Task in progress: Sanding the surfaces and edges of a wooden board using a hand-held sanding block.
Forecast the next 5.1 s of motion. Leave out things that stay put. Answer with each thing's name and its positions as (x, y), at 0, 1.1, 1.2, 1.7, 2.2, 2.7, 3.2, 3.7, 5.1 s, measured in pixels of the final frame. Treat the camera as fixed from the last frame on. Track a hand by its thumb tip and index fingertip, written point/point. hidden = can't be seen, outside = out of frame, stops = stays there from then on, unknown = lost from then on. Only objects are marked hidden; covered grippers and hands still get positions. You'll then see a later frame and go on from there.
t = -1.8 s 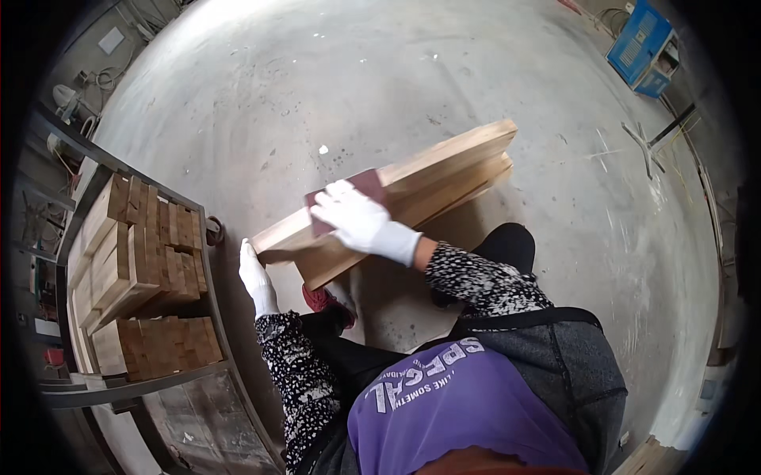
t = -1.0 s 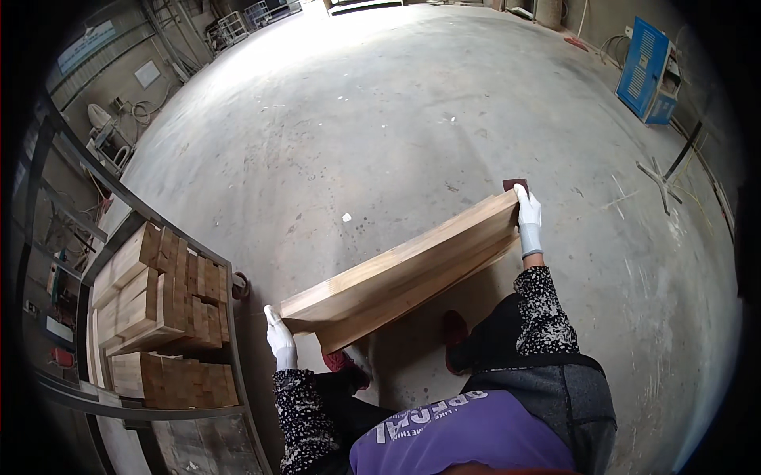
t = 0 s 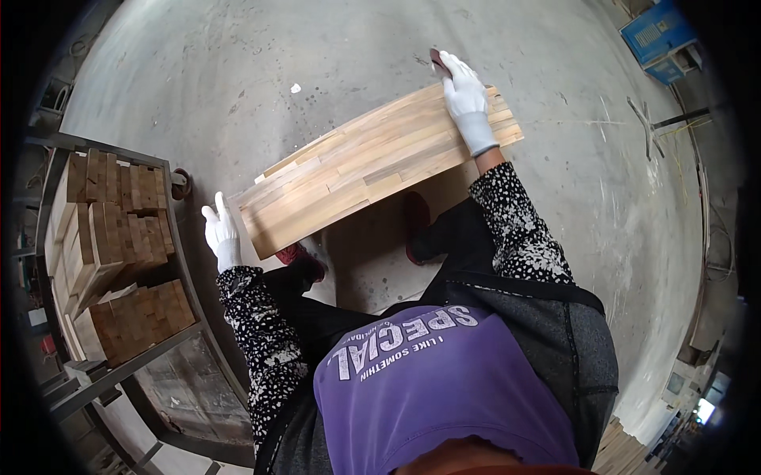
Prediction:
folded maroon sandpaper: (441, 65) (356, 178) (318, 195) (305, 192) (320, 179) (320, 180) (367, 156) (316, 197) (288, 189)
left hand: (219, 192)/(216, 208) (218, 186)/(206, 188) (222, 177)/(210, 178) (259, 164)/(246, 156) (307, 186)/(286, 165) (323, 184)/(281, 166) (412, 158)/(365, 122) (346, 179)/(308, 149) (277, 205)/(244, 181)
right hand: (438, 78)/(445, 55) (342, 203)/(334, 170) (306, 223)/(295, 191) (287, 241)/(273, 197) (307, 224)/(291, 186) (436, 95)/(417, 88) (523, 84)/(501, 71) (365, 183)/(375, 131) (326, 170)/(335, 164)

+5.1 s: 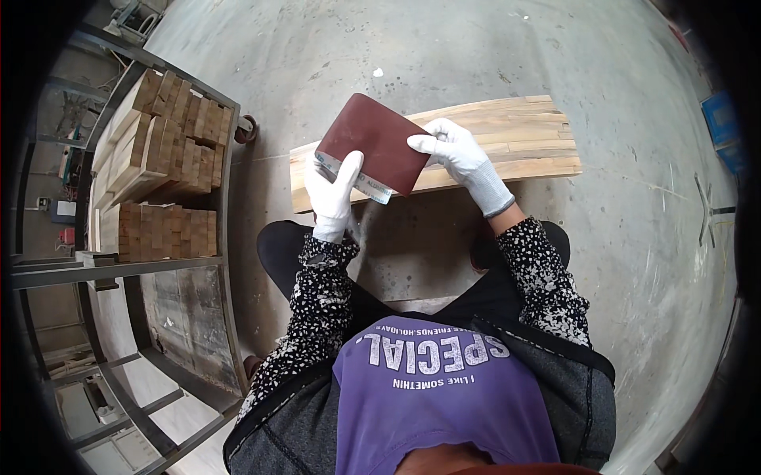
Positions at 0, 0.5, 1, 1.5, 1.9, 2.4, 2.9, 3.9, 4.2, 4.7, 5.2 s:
curved laminated wooden board: (442, 145) (442, 145) (442, 145) (434, 150) (427, 143) (419, 145) stops
folded maroon sandpaper: (373, 147) (334, 156) (436, 162) (310, 173) (297, 168) (468, 143) (333, 139) (345, 150) (524, 150) (313, 163) (530, 150)
left hand: (361, 157)/(333, 129) (322, 150)/(321, 139) (455, 181)/(444, 142) (338, 168)/(310, 152) (329, 155)/(300, 145) (487, 164)/(475, 124) (367, 127)/(336, 118) (377, 143)/(348, 128) (540, 172)/(535, 132) (348, 152)/(319, 140) (541, 178)/(544, 136)
right hand: (413, 140)/(420, 139) (406, 160)/(419, 138) (495, 98)/(506, 89) (553, 133)/(575, 141) (536, 130)/(562, 137) (551, 87)/(577, 89) (594, 94)/(598, 93) (617, 111)/(610, 99) (610, 104)/(603, 95) (605, 101)/(596, 92) (606, 99)/(587, 86)

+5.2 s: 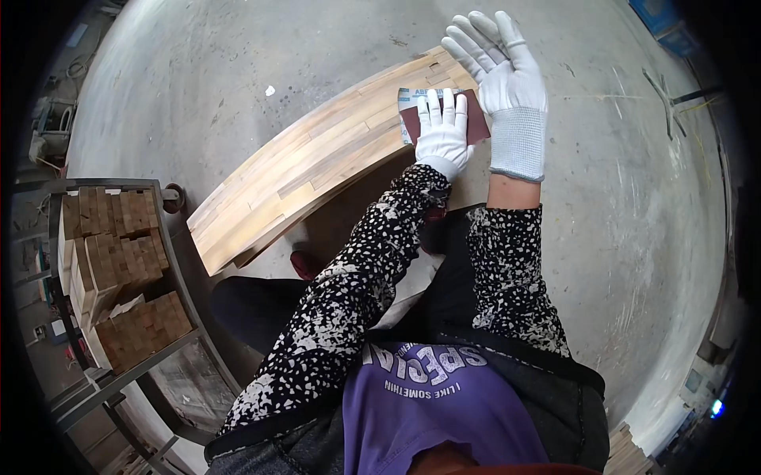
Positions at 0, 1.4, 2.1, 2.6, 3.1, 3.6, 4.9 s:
folded maroon sandpaper: (444, 116) (203, 254) (381, 92) (344, 127) (283, 176) (326, 169) hidden
left hand: (468, 143)/(455, 95) (213, 219)/(190, 235) (426, 90)/(389, 63) (379, 130)/(348, 99) (317, 162)/(278, 153) (360, 177)/(329, 146) (309, 156)/(290, 138)

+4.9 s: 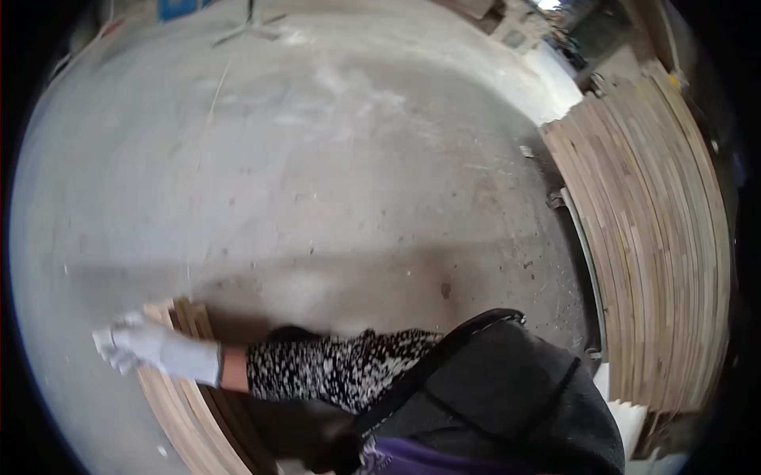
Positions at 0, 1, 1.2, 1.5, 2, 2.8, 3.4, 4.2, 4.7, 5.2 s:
left hand: (217, 452)/(201, 461) outside outside outside outside outside (290, 390)/(273, 389) (286, 362)/(278, 365) (285, 365)/(288, 371) (290, 374)/(292, 380)
right hand: (94, 313)/(95, 326) (280, 335)/(274, 333) (267, 319)/(270, 316) (279, 338)/(288, 333) (274, 331)/(280, 330) (253, 259)/(255, 259) (277, 336)/(293, 329) (277, 329)/(286, 327) (281, 327)/(292, 328) (284, 319)/(296, 323)

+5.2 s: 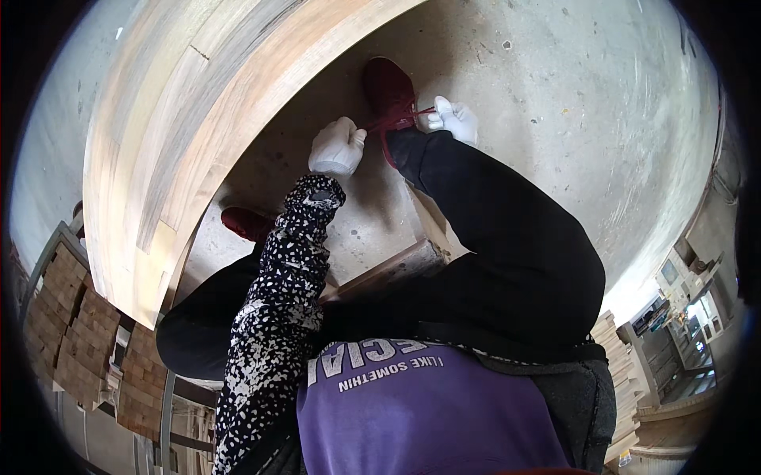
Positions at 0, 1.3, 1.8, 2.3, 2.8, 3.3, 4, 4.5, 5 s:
folded maroon sandpaper: (178, 183) (178, 183) (178, 183) (178, 183) (178, 183) (196, 182) (185, 159) (181, 59) (260, 20)
left hand: (362, 131)/(351, 135) (217, 340)/(210, 333) (239, 258)/(226, 246) (252, 257)/(253, 255) (234, 268)/(225, 258) (171, 238)/(160, 240) (150, 389)/(145, 379) (153, 471)/(94, 419) (116, 339)/(83, 287)
right hand: (437, 95)/(432, 111) (214, 358)/(196, 320) (252, 248)/(250, 232) (263, 244)/(271, 233) (249, 229)/(251, 207) (289, 227)/(298, 204) (177, 400)/(119, 388) unknown

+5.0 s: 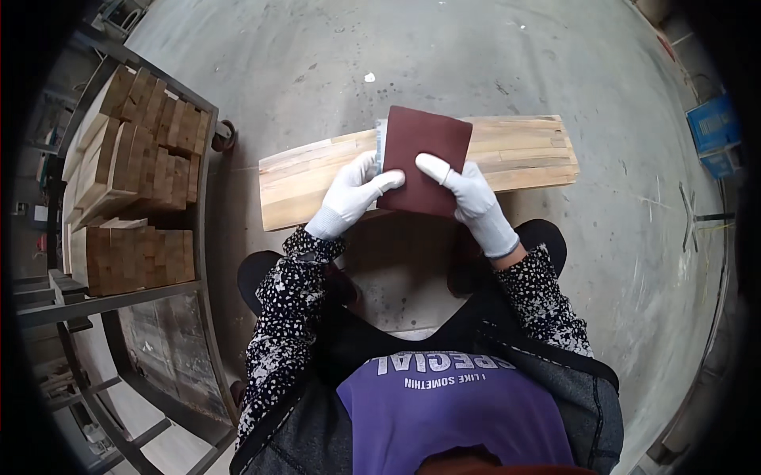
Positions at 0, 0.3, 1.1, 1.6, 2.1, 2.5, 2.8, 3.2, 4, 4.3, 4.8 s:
folded maroon sandpaper: (423, 162) (455, 117) (480, 146) (322, 172) (347, 152) (397, 156) (481, 141) (427, 188) (456, 166) (487, 119) (390, 151)
left hand: (396, 173)/(397, 148) (233, 133)/(245, 121) (169, 189)/(184, 167) (182, 176)/(193, 159) (179, 179)/(191, 160) (181, 178)/(193, 160) (181, 178)/(192, 161) (197, 171)/(205, 152) (204, 168)/(209, 153) stops
right hand: (430, 157)/(419, 144) (473, 135)/(466, 104) (481, 164)/(487, 137) (318, 189)/(313, 163) (335, 163)/(346, 134) (391, 171)/(395, 143) (467, 143)/(484, 124) (415, 195)/(418, 168) (444, 176)/(449, 148) (478, 129)/(490, 108) (390, 168)/(390, 138)

